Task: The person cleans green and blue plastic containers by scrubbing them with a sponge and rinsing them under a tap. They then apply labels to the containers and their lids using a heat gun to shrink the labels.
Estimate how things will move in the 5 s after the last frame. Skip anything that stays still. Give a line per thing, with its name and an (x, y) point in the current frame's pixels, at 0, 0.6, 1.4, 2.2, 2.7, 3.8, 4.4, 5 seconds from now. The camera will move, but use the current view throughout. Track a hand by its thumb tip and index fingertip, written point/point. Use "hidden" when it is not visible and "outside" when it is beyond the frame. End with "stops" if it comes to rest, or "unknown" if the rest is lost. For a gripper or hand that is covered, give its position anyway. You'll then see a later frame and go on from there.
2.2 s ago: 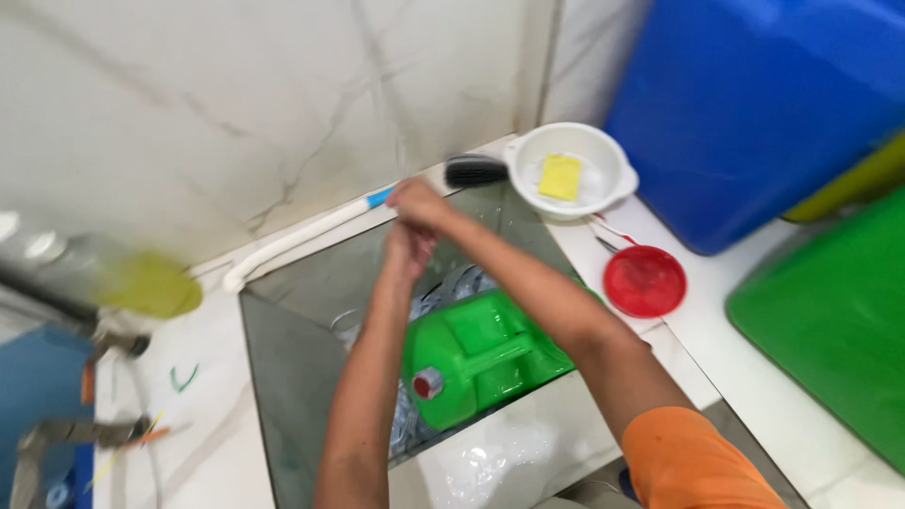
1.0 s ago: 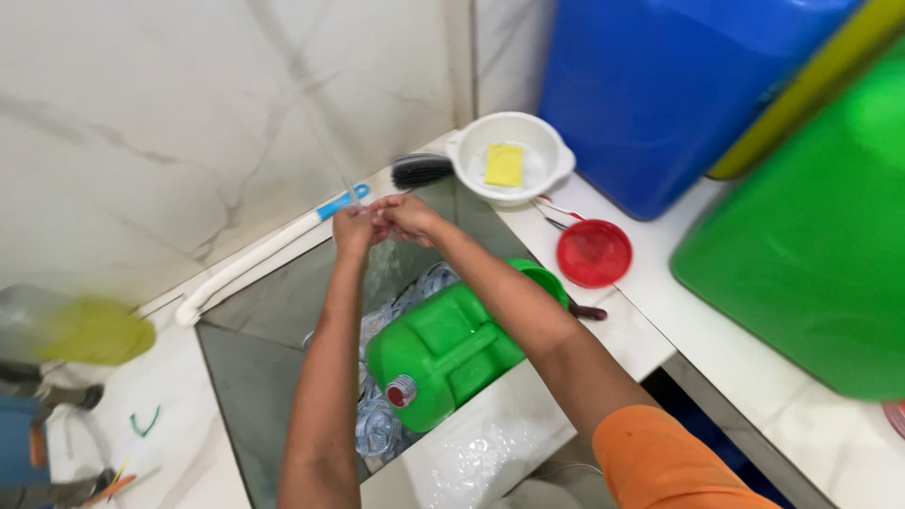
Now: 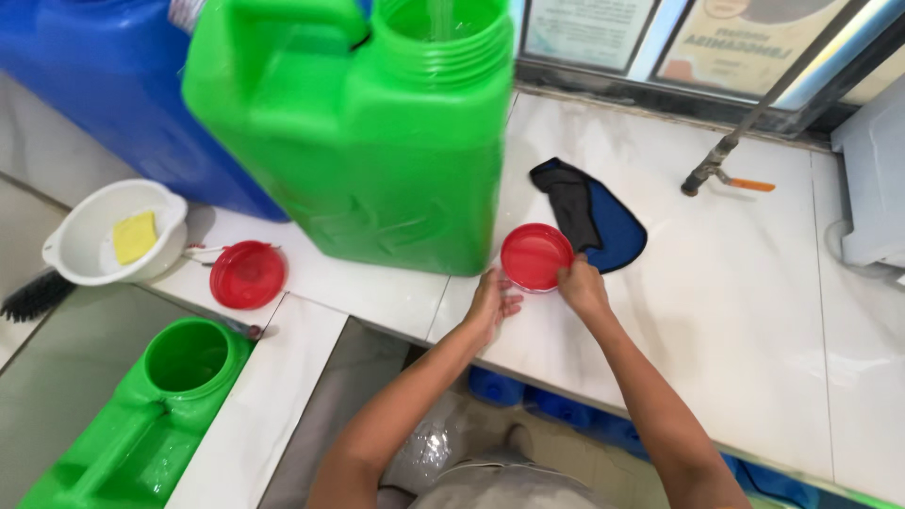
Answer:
red lid with printed seal: (536, 257) (444, 309) (235, 98) outside outside outside outside (443, 12)
orange valve lever: hidden (496, 118) hidden (500, 122) (501, 115) (502, 115) (508, 138) (510, 143)
left hand: (502, 258)/(510, 263) (414, 304)/(441, 290) (212, 141)/(211, 73) outside (379, 9)/outside (388, 16)/outside (393, 19)/outside (480, 42)/(436, 2)
right hand: (563, 261)/(575, 258) (516, 154)/(523, 139) (459, 136)/(461, 99) (505, 145)/(501, 100) (489, 139)/(492, 89) (495, 142)/(487, 102) (510, 166)/(514, 117) outside

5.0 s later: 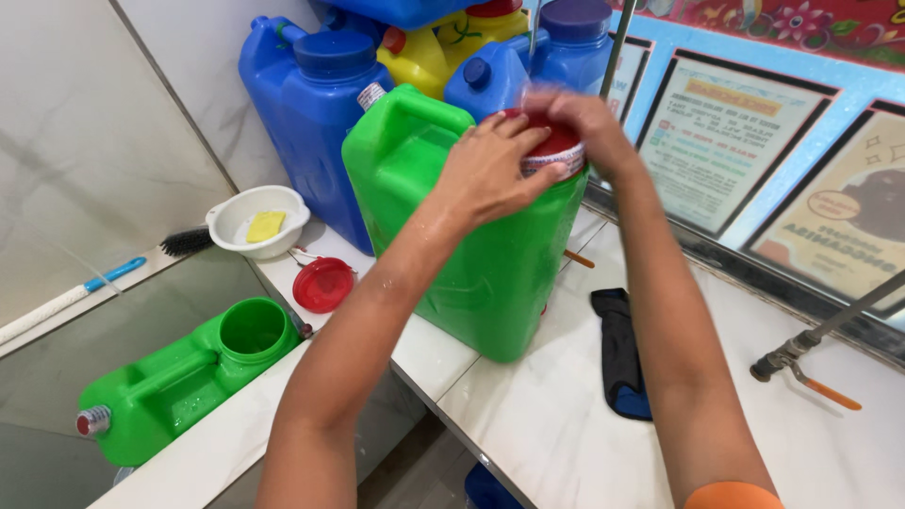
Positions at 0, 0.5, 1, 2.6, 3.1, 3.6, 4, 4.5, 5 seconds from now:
green plastic jerrycan: (464, 240) (464, 240) (464, 240) (466, 265) (491, 400) outside outside outside outside
red lid with printed seal: (546, 141) (539, 141) (546, 139) outside stops
left hand: (563, 170)/(540, 134) (504, 131)/(500, 104) (523, 146)/(498, 117) (466, 168)/(471, 152) unknown
right hand: (579, 108)/(549, 103) (590, 110)/(578, 97) (576, 102)/(553, 109) (535, 311)/(525, 315) (541, 455)/(513, 438) outside outside outside outside

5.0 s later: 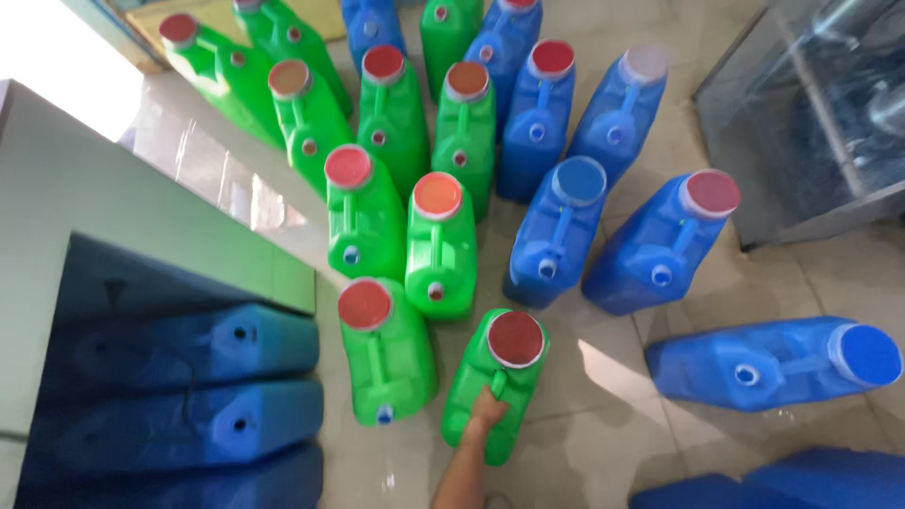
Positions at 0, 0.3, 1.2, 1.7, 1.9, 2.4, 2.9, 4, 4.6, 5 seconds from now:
green plastic jerrycan: (495, 385) (503, 357) hidden hidden hidden hidden hidden hidden hidden hidden
left hand: (522, 393)/(494, 367) (449, 378)/(443, 347) unknown
right hand: (666, 451)/(659, 459) (539, 384)/(534, 390) unknown

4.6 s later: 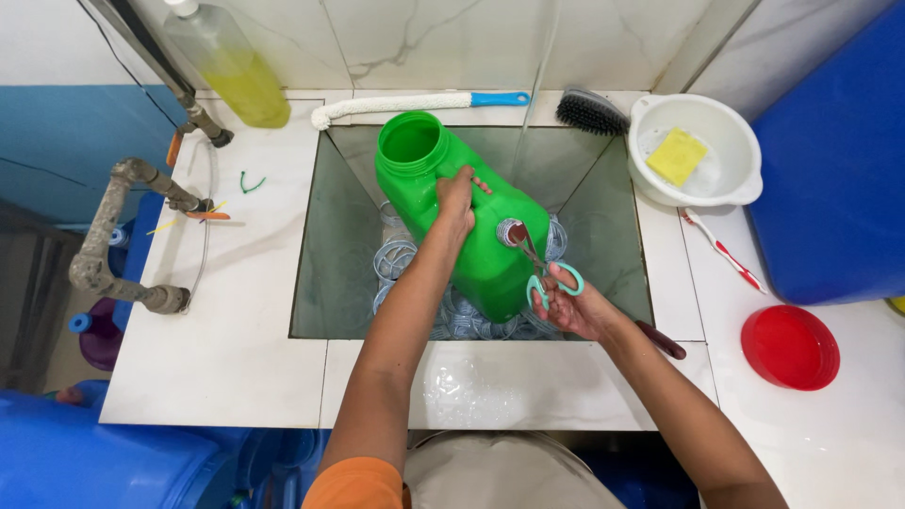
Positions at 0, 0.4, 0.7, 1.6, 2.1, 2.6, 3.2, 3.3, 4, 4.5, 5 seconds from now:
green plastic jerrycan: (464, 219) (467, 218) (472, 221) (475, 223) (466, 225) (464, 224) (452, 226) (451, 226) (468, 224) (497, 226) (488, 229)
teal-handled scissors: (543, 271) (539, 256) (552, 234) (536, 223) (577, 229) (567, 226) (671, 249) (684, 266) (703, 267) stops
small printed plastic seal: (509, 232) (509, 232) (509, 232) (509, 232) (551, 233) (554, 256) hidden hidden hidden hidden hidden
left hand: (475, 160)/(477, 165) (482, 168)/(485, 171) (493, 175)/(495, 176) (495, 177)/(495, 175) (484, 178)/(483, 177) (476, 171)/(472, 168) (444, 172)/(448, 175) (441, 179)/(444, 185) (458, 197)/(453, 188) (507, 195)/(498, 171) (498, 183)/(492, 192)
right hand: (555, 261)/(541, 299) (552, 246)/(539, 277) (550, 250)/(558, 226) (537, 237)/(544, 223) (564, 231)/(571, 225) (554, 241)/(560, 234) (667, 265)/(683, 260) (678, 281)/(708, 265) (520, 118)/(514, 133) (533, 87)/(536, 99) (504, 192)/(493, 147)

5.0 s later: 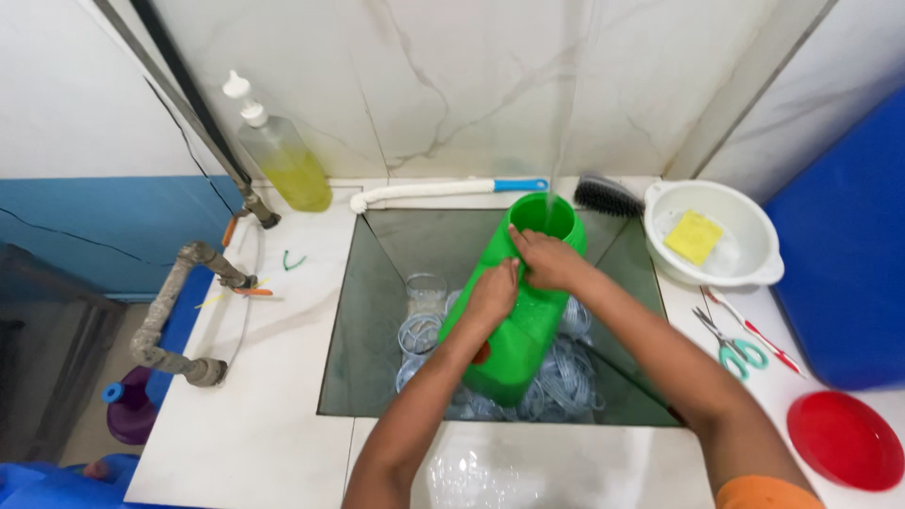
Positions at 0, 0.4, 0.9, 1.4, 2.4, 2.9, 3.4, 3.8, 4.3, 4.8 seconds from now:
green plastic jerrycan: (512, 304) (494, 299) (444, 261) (416, 259) (408, 255) (423, 247) (508, 214) (522, 177) (497, 298) (511, 297)
left hand: (521, 260)/(515, 268) (401, 297)/(406, 304) (302, 312)/(329, 311) (244, 314)/(274, 315) (230, 314)/(258, 308) (241, 266)/(266, 262) (566, 149)/(533, 75) (409, 110)/(399, 70) (493, 286)/(483, 262) (511, 249)/(496, 247)
right hand: (527, 268)/(516, 227) (503, 236)/(495, 188) (523, 127)/(543, 120) (514, 143)/(535, 140) (520, 143)/(536, 141) (540, 197)/(553, 195) (516, 257)/(512, 247) (564, 226)/(568, 210) (508, 263)/(507, 222) (533, 191)/(520, 201)

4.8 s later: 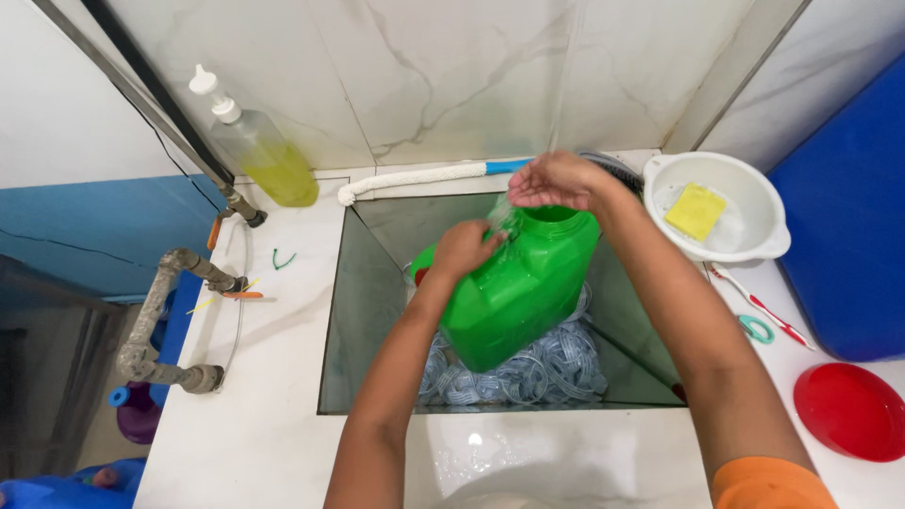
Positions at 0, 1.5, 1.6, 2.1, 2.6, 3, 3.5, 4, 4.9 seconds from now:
green plastic jerrycan: (509, 283) (515, 102) (502, 128) (600, 204) (608, 172) (606, 184) (559, 166) (559, 169) (512, 303)
orange valve lever: (245, 296) (253, 296) (242, 287) (231, 280) (206, 284) (214, 284) (245, 293) stops
left hand: (507, 234)/(491, 232) (249, 263)/(248, 269) (254, 262)/(243, 268) (212, 248)/(209, 240) (221, 253)/(192, 248) (241, 264)/(210, 251) (282, 229)/(288, 219) (346, 220)/(371, 197) (505, 271)/(499, 254)
right hand: (527, 172)/(514, 184) (573, 122)/(565, 120) (543, 172)/(533, 170) (525, 257)/(515, 255) (525, 246)/(514, 241) (520, 260)/(510, 253) (513, 242)/(504, 234) (518, 246)/(510, 236) (514, 264)/(514, 239)

